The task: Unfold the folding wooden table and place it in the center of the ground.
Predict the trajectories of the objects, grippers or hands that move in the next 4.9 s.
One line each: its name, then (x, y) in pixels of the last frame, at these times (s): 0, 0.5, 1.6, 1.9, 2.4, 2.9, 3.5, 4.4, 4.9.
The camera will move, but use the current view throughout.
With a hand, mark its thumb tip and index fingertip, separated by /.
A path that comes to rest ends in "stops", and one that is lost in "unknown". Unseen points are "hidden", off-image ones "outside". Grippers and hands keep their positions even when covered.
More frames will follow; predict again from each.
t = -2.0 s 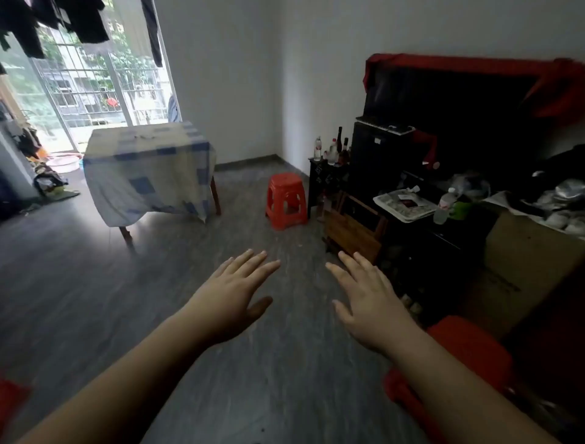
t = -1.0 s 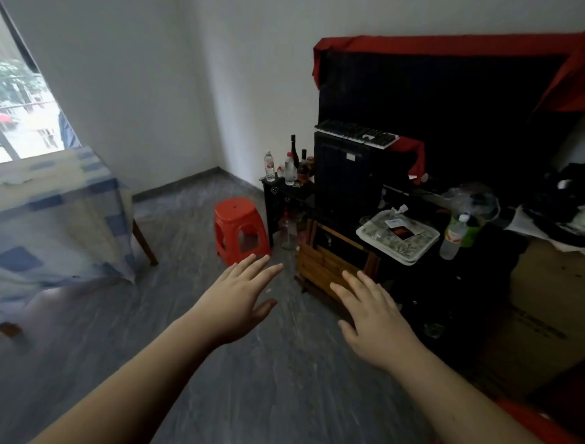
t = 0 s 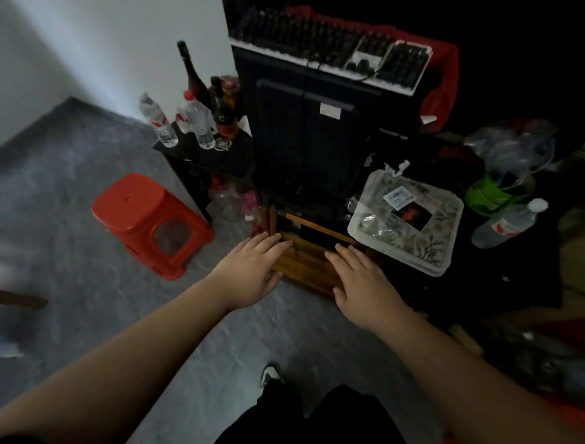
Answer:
folding wooden table: (309, 261) (309, 261) (304, 282) (295, 291) (260, 382) outside outside outside outside
left hand: (281, 271)/(289, 237) (294, 241)/(303, 218) (281, 263)/(286, 255) (266, 272)/(269, 263) outside/(201, 429) outside outside outside outside
right hand: (334, 284)/(328, 248) (320, 250)/(323, 229) (311, 272)/(309, 267) (301, 284)/(298, 278) (271, 426)/(257, 418) outside outside outside outside

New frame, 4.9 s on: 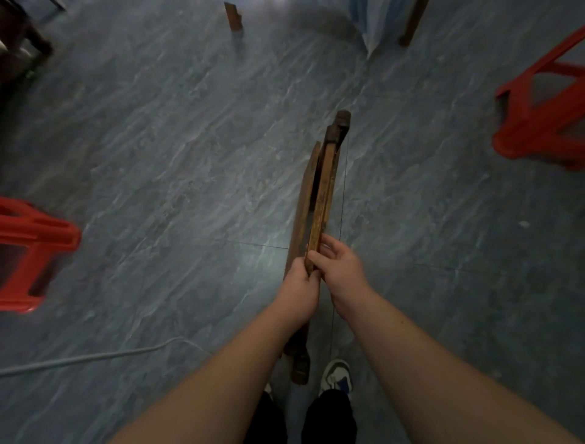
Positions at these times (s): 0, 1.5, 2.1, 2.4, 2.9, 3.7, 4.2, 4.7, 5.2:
folding wooden table: (309, 245) (285, 321) (290, 304) (287, 304) (283, 306) (279, 314) (277, 304) (261, 296) (277, 286)
left hand: (318, 268)/(314, 263) (293, 361)/(278, 321) (285, 344)/(274, 315) (280, 341)/(270, 319) (251, 332)/(246, 314) (198, 327)/(208, 304) (165, 306)/(184, 277) (139, 286)/(166, 257) (175, 276)/(209, 253)
right hand: (309, 257)/(311, 238) (291, 374)/(293, 352) (286, 345)/(306, 323) (283, 336)/(302, 319) (313, 342)/(325, 324) (362, 368)/(364, 336) (381, 363)/(380, 325) (414, 356)/(392, 309) (393, 335)/(360, 285)

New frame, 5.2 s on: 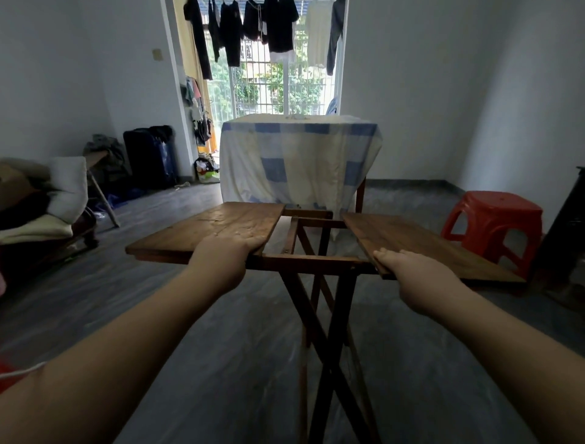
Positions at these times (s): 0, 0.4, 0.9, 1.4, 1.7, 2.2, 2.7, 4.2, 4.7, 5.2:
folding wooden table: (317, 247) (334, 248) (361, 250) (358, 271) (356, 283) (355, 300) (354, 339) (353, 371) (353, 363) (353, 363)
left hand: (241, 250)/(269, 231) (270, 260)/(295, 239) (320, 277)/(338, 255) (356, 312)/(361, 294) (350, 325)/(359, 298) (344, 347)/(361, 313) (348, 431)/(358, 380) outside outside (275, 426)/(287, 336)
right hand: (410, 272)/(373, 241) (425, 274)/(384, 244) (429, 301)/(402, 260) (400, 319)/(376, 287) (396, 336)/(371, 298) (388, 370)/(367, 317) outside/(359, 380) outside outside outside/(374, 356)

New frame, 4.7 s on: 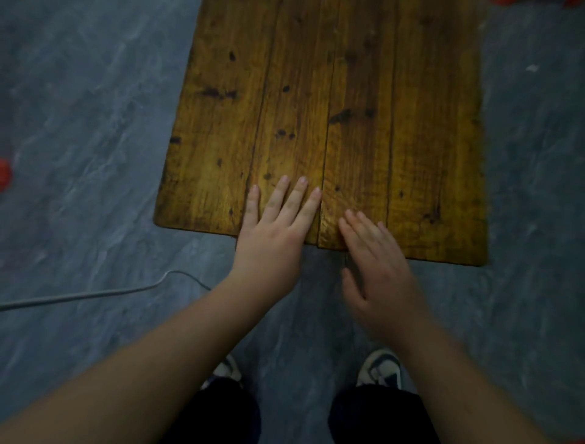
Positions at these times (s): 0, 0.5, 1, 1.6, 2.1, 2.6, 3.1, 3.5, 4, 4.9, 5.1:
folding wooden table: (329, 114) (329, 114) (329, 114) (329, 114) (329, 114) (329, 114) (329, 114) (329, 114) (334, 96) (279, 126) (279, 127)
left hand: (295, 241)/(312, 187) (21, 137)/outside unknown
right hand: (347, 269)/(343, 221) (331, 163)/outside unknown

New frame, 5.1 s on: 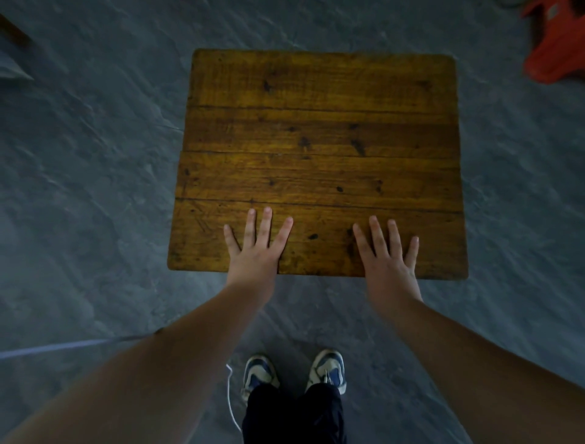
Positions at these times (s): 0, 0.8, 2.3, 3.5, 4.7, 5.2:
folding wooden table: (321, 159) (319, 163) (330, 91) stops
left hand: (260, 266)/(285, 215) (259, 263)/(283, 215) (267, 183)/(296, 130) (309, 67)/(296, 38) (308, 69)/(295, 38) (301, 149)/(291, 109)
right hand: (374, 273)/(362, 223) (370, 275)/(359, 225) (378, 193)/(365, 141) (363, 82)/(382, 53) (363, 81)/(382, 56) (354, 151)/(369, 118)

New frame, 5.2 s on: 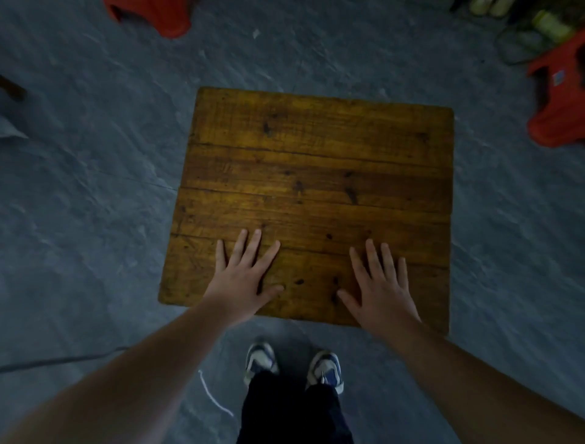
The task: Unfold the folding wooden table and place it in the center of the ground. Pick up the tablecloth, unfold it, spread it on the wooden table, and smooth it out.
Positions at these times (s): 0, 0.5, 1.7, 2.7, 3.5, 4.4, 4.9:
left hand: (284, 284)/(276, 238) (242, 301)/(275, 258) (227, 298)/(264, 262) (272, 227)/(270, 182) (135, 261)/(137, 151) unknown
right hand: (339, 287)/(357, 246) (352, 313)/(349, 263) (339, 323)/(337, 270) (338, 243)/(358, 201) (432, 304)/(490, 185) unknown

